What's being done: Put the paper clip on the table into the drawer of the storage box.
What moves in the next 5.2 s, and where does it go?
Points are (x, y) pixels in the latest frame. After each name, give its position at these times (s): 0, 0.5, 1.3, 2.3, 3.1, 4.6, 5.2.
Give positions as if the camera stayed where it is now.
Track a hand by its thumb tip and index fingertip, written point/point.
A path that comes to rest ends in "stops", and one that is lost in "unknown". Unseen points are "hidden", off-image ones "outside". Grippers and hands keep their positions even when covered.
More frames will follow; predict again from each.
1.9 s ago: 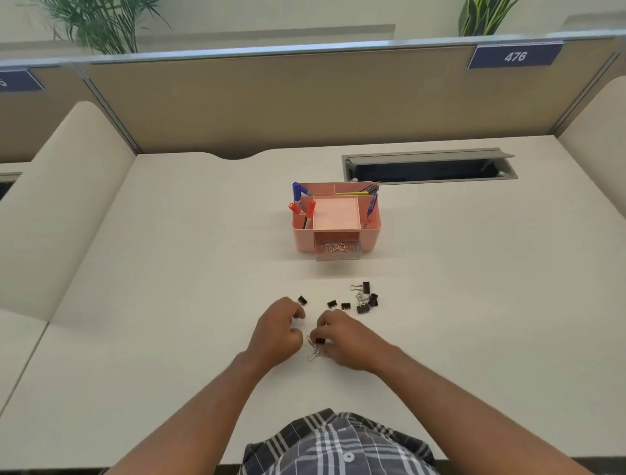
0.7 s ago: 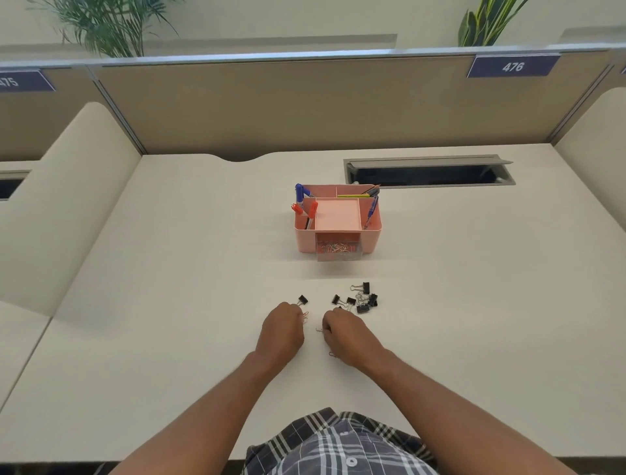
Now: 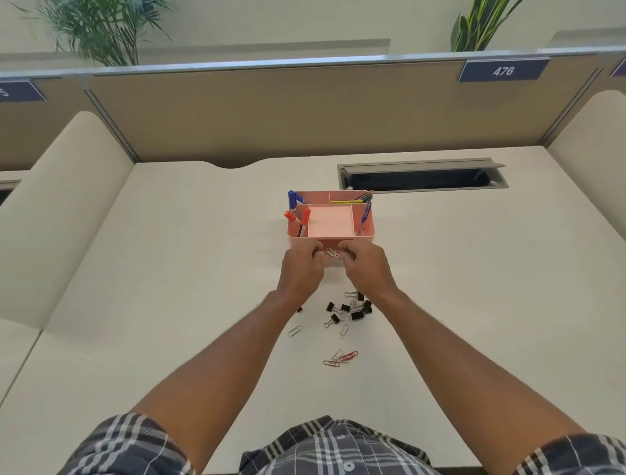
red paper clip: (332, 363) (332, 363) (332, 363) (332, 363) (336, 351) hidden hidden
left hand: (316, 253)/(324, 255) (294, 333)/(295, 336) (295, 340)/(292, 343) (321, 247)/(328, 245) (329, 349)/(326, 350) (316, 263)/(325, 261) (330, 322)/(337, 316)
right hand: (347, 251)/(339, 254) (352, 336)/(349, 337) (355, 337)/(351, 342) (350, 246)/(336, 247) (352, 343)/(350, 345) (350, 257)/(344, 260) (351, 319)/(350, 325)

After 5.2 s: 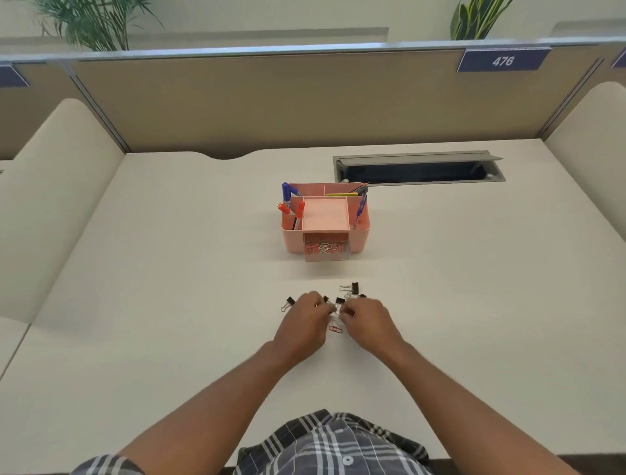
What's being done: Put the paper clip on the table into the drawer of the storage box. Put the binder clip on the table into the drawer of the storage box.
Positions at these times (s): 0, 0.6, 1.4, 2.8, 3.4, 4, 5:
small black binder clip: (328, 312) (328, 312) (328, 312) (328, 314) (308, 312) stops
left hand: (325, 316)/(332, 310) (324, 333)/(320, 335) (328, 327)/(323, 325) (323, 321)/(328, 312) (304, 317)/(308, 307) (305, 297)/(300, 282) (301, 239)/(291, 226)
right hand: (345, 313)/(344, 319) (341, 330)/(342, 334) (354, 331)/(356, 337) (353, 313)/(352, 303) (363, 306)/(366, 297) (353, 293)/(357, 281) (345, 235)/(359, 222)

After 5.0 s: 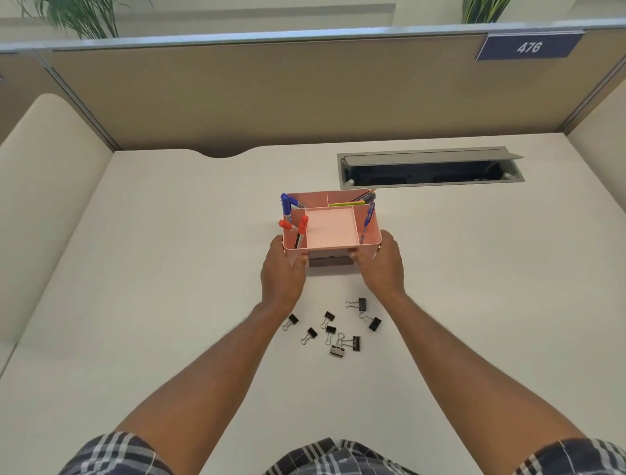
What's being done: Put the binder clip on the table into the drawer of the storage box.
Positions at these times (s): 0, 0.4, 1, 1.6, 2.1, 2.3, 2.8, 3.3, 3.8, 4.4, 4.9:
clear lower drawer: (330, 262) (330, 262) (329, 272) (332, 284) stops
small black binder clip: (311, 334) (311, 334) (311, 334) (311, 334) (311, 334) (311, 334) (315, 315) (319, 295) (323, 274) hidden hidden
small black binder clip: (329, 317) (329, 317) (329, 317) (330, 316) (329, 296) (325, 269) (328, 280) (328, 280) hidden hidden hidden
black binder clip: (361, 305) (361, 305) (359, 305) (357, 305) (354, 299) (349, 272) (344, 282) stops
black binder clip: (374, 323) (374, 323) (374, 323) (374, 323) (374, 323) (374, 323) (374, 323) (358, 331) (350, 310) (344, 271) (344, 271)
black binder clip: (355, 343) (355, 343) (355, 343) (355, 343) (355, 343) (355, 343) (355, 343) (355, 343) (355, 343) (355, 343) (344, 348)
left hand: (304, 253)/(293, 239) (298, 254)/(279, 236) (297, 291)/(298, 269) (330, 318)/(327, 304) (327, 300)/(327, 294) (324, 273)/(327, 267) (307, 308)/(311, 296) (312, 326)/(316, 312) (321, 278)/(325, 264) (305, 281)/(313, 270) (324, 333)/(329, 330)
right hand: (352, 249)/(367, 235) (366, 256)/(385, 242) (346, 297)/(337, 283) (361, 305)/(362, 302) (349, 301)/(358, 298) (344, 274)/(353, 268) (367, 302)/(371, 301) (362, 330)/(361, 337) (353, 308)/(346, 308) (365, 289)/(354, 284) (343, 344)/(341, 338)

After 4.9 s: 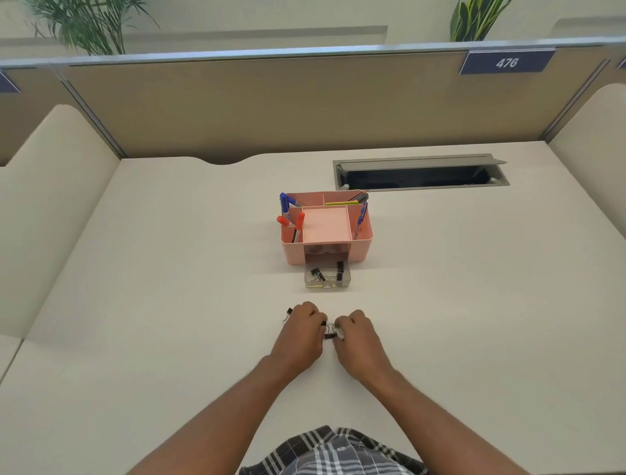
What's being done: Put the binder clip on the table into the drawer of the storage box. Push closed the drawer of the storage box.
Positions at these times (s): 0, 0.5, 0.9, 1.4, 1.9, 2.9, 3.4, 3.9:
clear lower drawer: (327, 276) (327, 276) (327, 276) (327, 276) (327, 276) (327, 276) (326, 268) (325, 251)
small black binder clip: (321, 323) (316, 319) (309, 306) hidden hidden hidden hidden hidden
black binder clip: (338, 332) (348, 316) (350, 284) (338, 268) hidden hidden hidden hidden
black binder clip: (330, 334) (330, 334) (330, 334) (330, 334) (323, 317) hidden hidden hidden
left hand: (321, 325)/(325, 323) (311, 325)/(314, 311) (298, 320)/(305, 299) (301, 270)/(310, 257) (291, 319)/(292, 313) (300, 279)/(299, 255) (311, 278)/(277, 237) (307, 251)/(294, 232)
right hand: (339, 336)/(337, 331) (350, 322)/(342, 314) (346, 288)/(340, 281) (345, 266)/(335, 266) (329, 322)/(328, 319) (362, 274)/(356, 256) (340, 276)/(361, 244) (340, 256)/(361, 243)

